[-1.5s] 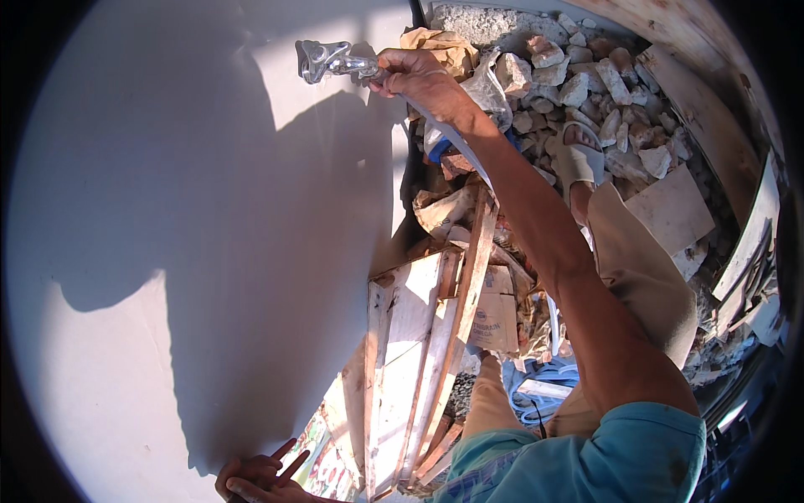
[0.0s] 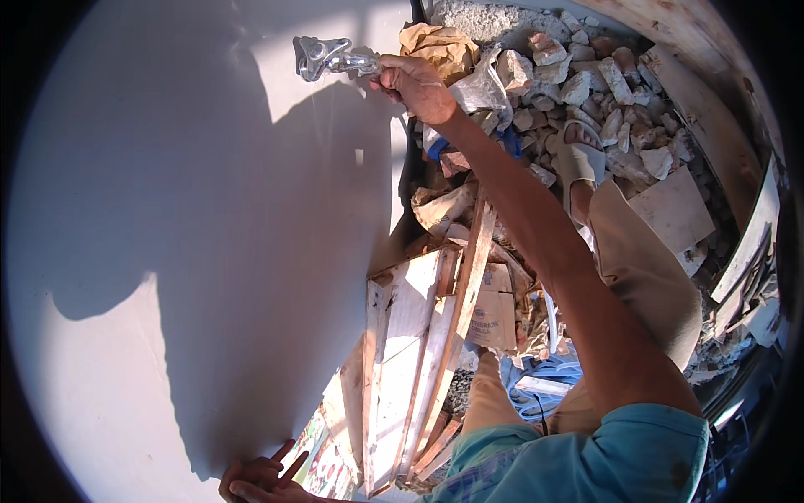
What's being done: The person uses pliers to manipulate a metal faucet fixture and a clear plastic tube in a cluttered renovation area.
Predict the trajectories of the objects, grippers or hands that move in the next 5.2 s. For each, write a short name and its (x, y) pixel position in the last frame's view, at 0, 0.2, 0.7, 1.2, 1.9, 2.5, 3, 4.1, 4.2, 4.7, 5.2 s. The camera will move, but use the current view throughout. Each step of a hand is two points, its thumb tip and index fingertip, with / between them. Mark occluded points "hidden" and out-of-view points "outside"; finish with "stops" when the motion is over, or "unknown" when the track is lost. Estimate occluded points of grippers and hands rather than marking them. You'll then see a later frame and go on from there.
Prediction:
red-handled pliers: (265, 478) (267, 482) (267, 478) (268, 478) (269, 478) (270, 477) (256, 464) (440, 249) (441, 245) (484, 149) (501, 142)
clear plastic tube: (550, 308) (484, 153) (466, 184) (497, 177) (547, 185) (556, 194) (598, 322) stops
left hand: (225, 489)/(245, 472) (228, 492)/(239, 470) (227, 489)/(242, 470) (227, 491)/(239, 469) (226, 490)/(240, 472) (223, 488)/(242, 472) (234, 453)/(251, 427) (429, 224)/(455, 222) (420, 215)/(443, 213) (407, 139)/(422, 134) (378, 72)/(359, 62)
right hand: (376, 73)/(370, 76) (379, 73)/(372, 65) (395, 102)/(395, 110) (380, 110)/(380, 105) (408, 121)/(404, 119) (413, 132)/(402, 120) (405, 195)/(399, 198) (442, 250)/(432, 242) (447, 247)/(436, 241) (504, 177)/(489, 169) (511, 170)/(501, 170)

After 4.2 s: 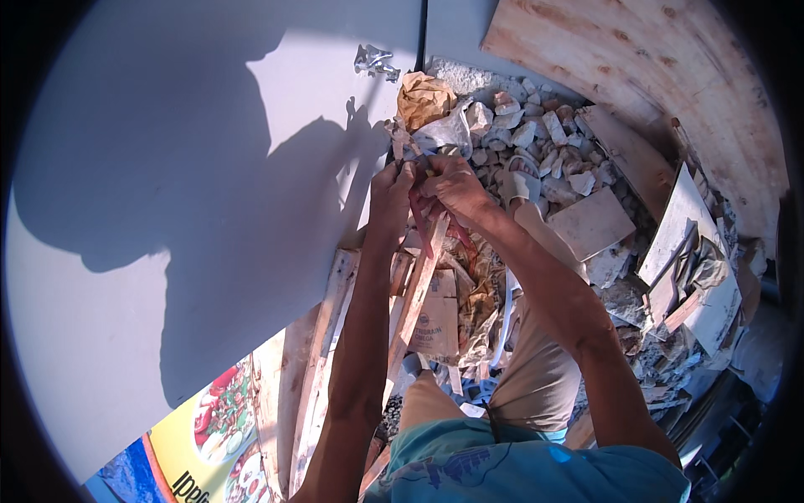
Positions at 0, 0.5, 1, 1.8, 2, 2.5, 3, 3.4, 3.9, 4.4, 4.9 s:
red-handled pliers: (417, 186) (454, 130) (465, 122) (479, 107) (477, 105) (469, 111) (457, 120) (450, 137) (447, 110) (439, 89) (440, 80)
left hand: (409, 160)/(421, 168) (408, 122)/(416, 126) (397, 85)/(386, 77) (379, 77)/(387, 72) (376, 78)/(384, 73) (388, 78)/(388, 81) (383, 92)/(389, 97) (435, 139)/(450, 142) (445, 120)/(449, 127) (450, 96)/(455, 99) (445, 87)/(450, 90)
right hand: (422, 186)/(414, 184) (463, 147)/(455, 142) (468, 135)/(462, 139) (482, 110)/(472, 123) (479, 109)/(469, 124) (470, 121)/(463, 135) (463, 136)/(455, 136) (459, 133)/(454, 138) (470, 90)/(457, 87) (449, 71)/(440, 68) (442, 64)/(434, 58)

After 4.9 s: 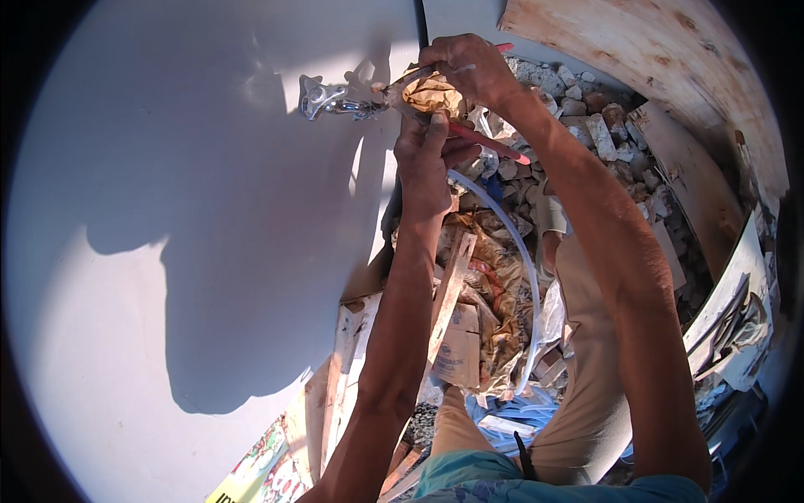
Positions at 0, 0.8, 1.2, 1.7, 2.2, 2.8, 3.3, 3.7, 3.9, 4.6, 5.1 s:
red-handled pliers: (437, 96) (434, 85) (432, 77) (433, 74) (437, 75) (420, 72) (420, 68) (419, 68) (420, 66) (423, 70) (432, 76)
left hand: (443, 113)/(452, 111) (418, 85)/(436, 76) (413, 77)/(427, 64) (410, 76)/(422, 66) (475, 115)/(476, 118) (444, 70)/(418, 33) (442, 63)/(424, 46) (438, 62)/(422, 46) (438, 63)/(422, 45) (443, 65)/(432, 47) (453, 69)/(443, 53)
right hand: (439, 67)/(426, 59) (436, 68)/(422, 62) (436, 73)/(419, 57) (457, 83)/(433, 32) (457, 70)/(437, 49) (454, 69)/(440, 47) (450, 59)/(434, 41) (451, 56)/(432, 40) (451, 56)/(432, 41) (457, 63)/(447, 46) (469, 74)/(462, 59)

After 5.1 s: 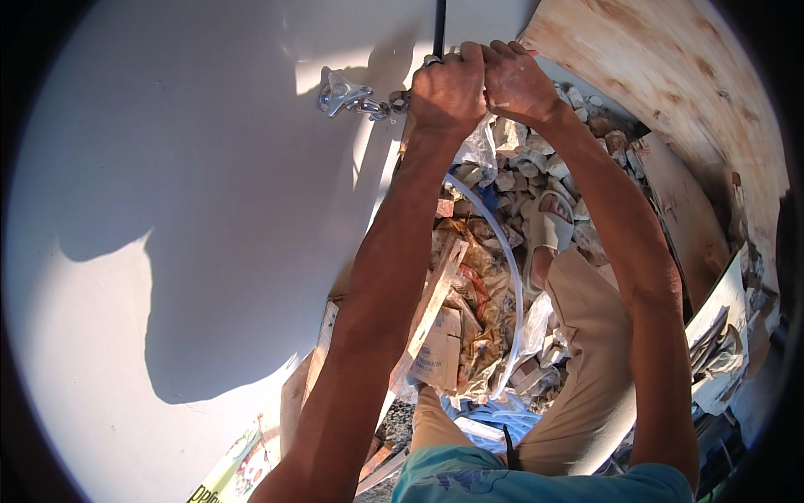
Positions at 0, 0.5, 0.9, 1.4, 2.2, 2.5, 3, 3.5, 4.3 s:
red-handled pliers: (450, 83) (454, 94) (456, 104) (462, 112) (455, 133) (451, 140) (448, 150) (448, 156) (483, 222)
left hand: (472, 80)/(465, 63) (484, 97)/(481, 72) (477, 107)/(488, 85) (476, 121)/(490, 101) (455, 144)/(492, 121) (449, 158)/(495, 124) (438, 159)/(484, 132) (441, 172)/(486, 136) (420, 305)/(412, 276)
right hand: (486, 86)/(482, 71) (488, 105)/(487, 82) (490, 118)/(495, 95) (486, 136)/(497, 121) (465, 168)/(480, 141) (456, 177)/(476, 147) (445, 189)/(469, 155) (442, 188)/(468, 159) (471, 230)/(463, 213)

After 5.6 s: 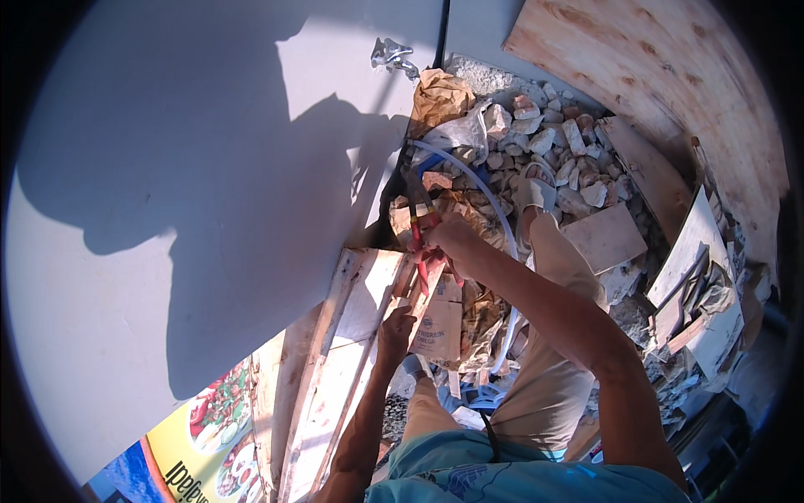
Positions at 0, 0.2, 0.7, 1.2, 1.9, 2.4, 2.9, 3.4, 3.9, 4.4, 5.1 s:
red-handled pliers: (423, 221) (426, 215) (425, 215) (429, 208) (457, 184) (461, 178) (457, 183) (453, 179) (445, 178) (434, 166) (451, 147)
left hand: (412, 319)/(409, 308) (409, 303)/(408, 293) (403, 286)/(404, 278) (395, 265)/(397, 255) (389, 103)/(394, 98) (397, 78)/(406, 81) (399, 79)/(407, 82) (406, 95)/(406, 94) (420, 168)/(429, 171) (442, 168)/(444, 169) (433, 156)/(442, 157)
right hand: (427, 243)/(416, 233) (426, 236)/(417, 225) (427, 236)/(418, 221) (432, 231)/(421, 215) (453, 204)/(442, 186) (456, 198)/(444, 180) (452, 201)/(441, 188) (456, 201)/(442, 185) (447, 204)/(436, 186) (448, 186)/(449, 153) (478, 148)/(480, 146)

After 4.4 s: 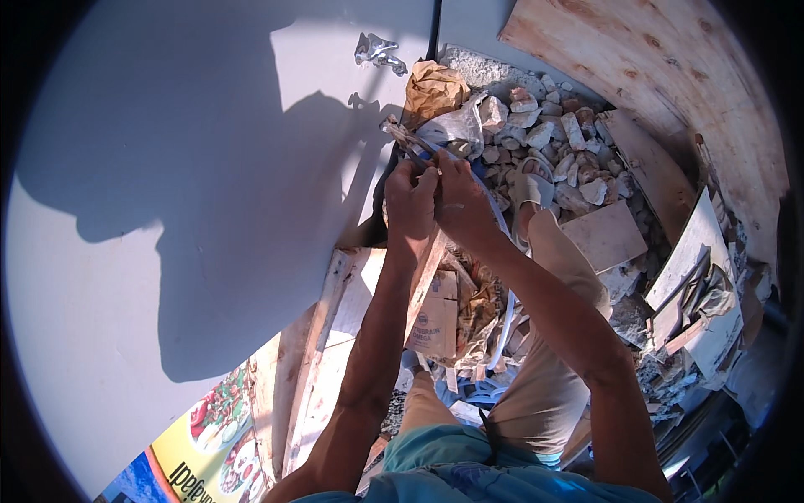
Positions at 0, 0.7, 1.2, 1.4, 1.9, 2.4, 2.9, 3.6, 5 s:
red-handled pliers: (425, 166) (443, 146) (454, 127) (453, 123) (440, 113) (429, 114) (435, 115) (440, 105) (443, 105)
left hand: (433, 169)/(436, 169) (423, 156)/(433, 157) (445, 138)/(450, 128) (445, 133)/(449, 125) (435, 122)/(436, 117) (423, 116)/(426, 116) (430, 108)/(434, 100) (427, 91)/(443, 88) (449, 82)/(450, 97)
right hand: (440, 187)/(441, 152) (472, 147)/(475, 144) (480, 119)/(479, 116) (474, 112)/(472, 107) (462, 100)/(459, 95) (455, 109)/(455, 108) (453, 116)/(453, 115) (454, 133)/(467, 96) (459, 150)/(480, 103)

